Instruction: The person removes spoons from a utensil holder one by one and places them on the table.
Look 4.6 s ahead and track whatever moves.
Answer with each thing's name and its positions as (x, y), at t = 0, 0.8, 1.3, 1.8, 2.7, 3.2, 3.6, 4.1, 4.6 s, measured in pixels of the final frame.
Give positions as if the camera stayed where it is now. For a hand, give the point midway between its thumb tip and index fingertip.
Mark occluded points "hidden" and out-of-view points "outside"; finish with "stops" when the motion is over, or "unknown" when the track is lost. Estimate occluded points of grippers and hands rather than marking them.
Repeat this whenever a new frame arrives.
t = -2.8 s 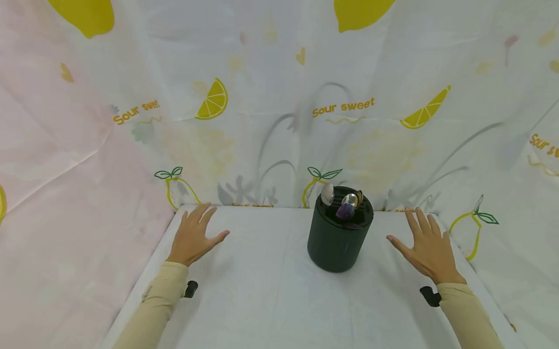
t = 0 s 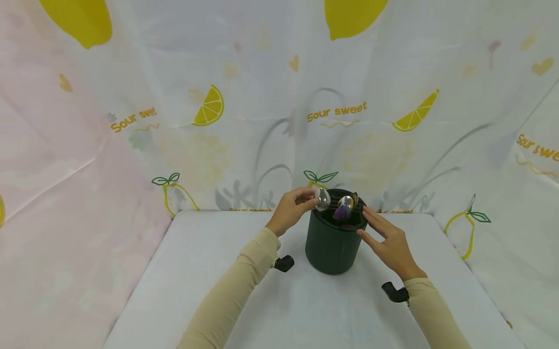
silver spoon with patterned dark handle: (322, 200) (323, 203) (322, 193) (314, 187) (286, 218) (277, 238) (273, 248) (272, 255) (271, 263)
left hand: (314, 196) (315, 202) (312, 186) (300, 170) (276, 189) (266, 207) (262, 217) (260, 225) (259, 232)

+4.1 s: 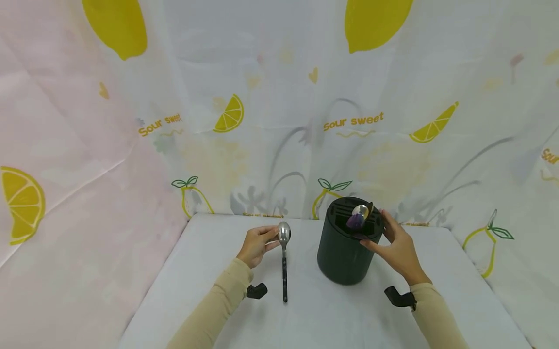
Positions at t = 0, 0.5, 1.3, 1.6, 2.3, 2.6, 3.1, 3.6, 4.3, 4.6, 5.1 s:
silver spoon with patterned dark handle: (285, 260) (283, 262) (288, 273) (287, 276) (289, 280) (288, 283) (298, 300) stops
left hand: (274, 230) (272, 237) (271, 248) (271, 251) (274, 254) (273, 257) (271, 248) (290, 231) (349, 240) (356, 239) (349, 229)

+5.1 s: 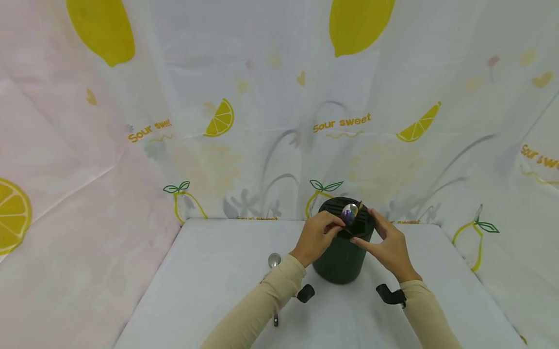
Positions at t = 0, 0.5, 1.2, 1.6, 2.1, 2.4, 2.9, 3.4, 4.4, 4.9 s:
slim dark purple round spoon: hidden hidden hidden hidden hidden (320, 210) (328, 211) (329, 216) (324, 195) (313, 196)
left hand: (339, 228) (344, 235) (334, 210) (327, 209) (323, 221) (321, 217) (322, 215) (322, 215) (311, 192) (293, 180)

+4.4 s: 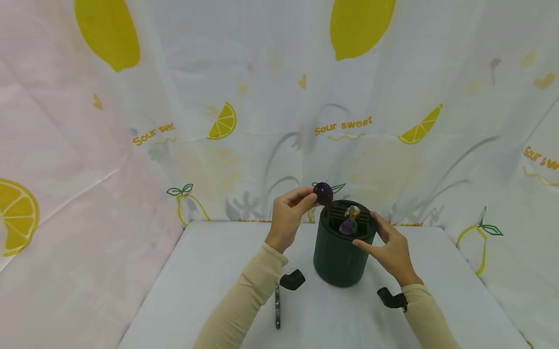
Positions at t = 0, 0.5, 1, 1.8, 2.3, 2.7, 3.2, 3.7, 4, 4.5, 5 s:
slim dark purple round spoon: (325, 197) (314, 200) (286, 206) (260, 239) (250, 261) (250, 269) (249, 273) (249, 278) (250, 281) (248, 283) (248, 295)
left hand: (313, 194) (294, 182) (269, 185) (243, 212) (243, 229) (243, 238) (242, 244) (244, 249) (245, 251) (243, 254) (239, 259)

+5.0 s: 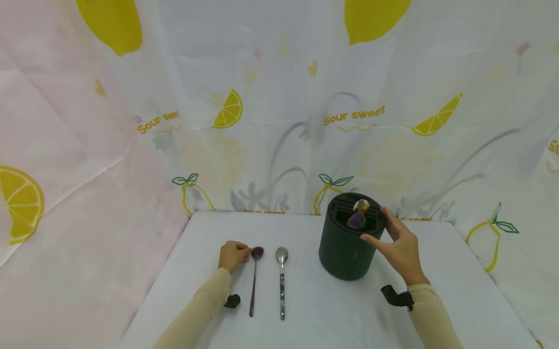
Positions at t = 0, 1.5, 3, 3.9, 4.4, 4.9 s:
iridescent spoon with ornate handle: (356, 221) (356, 221) (358, 221) (356, 219) (356, 210) (358, 200)
left hand: (245, 250) (306, 205) (349, 220) (350, 216) (348, 206) (345, 193)

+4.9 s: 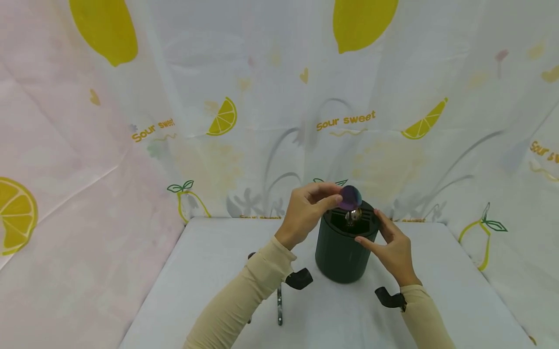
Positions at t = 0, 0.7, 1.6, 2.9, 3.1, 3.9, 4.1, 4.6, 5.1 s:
iridescent spoon with ornate handle: (350, 202) (328, 198) (276, 207) (232, 235) (229, 244) (218, 269) (219, 271) (222, 275) (223, 278)
left hand: (338, 195) (312, 184) (264, 192) (219, 212) (217, 219) (209, 239) (210, 241) (214, 244) (217, 245)

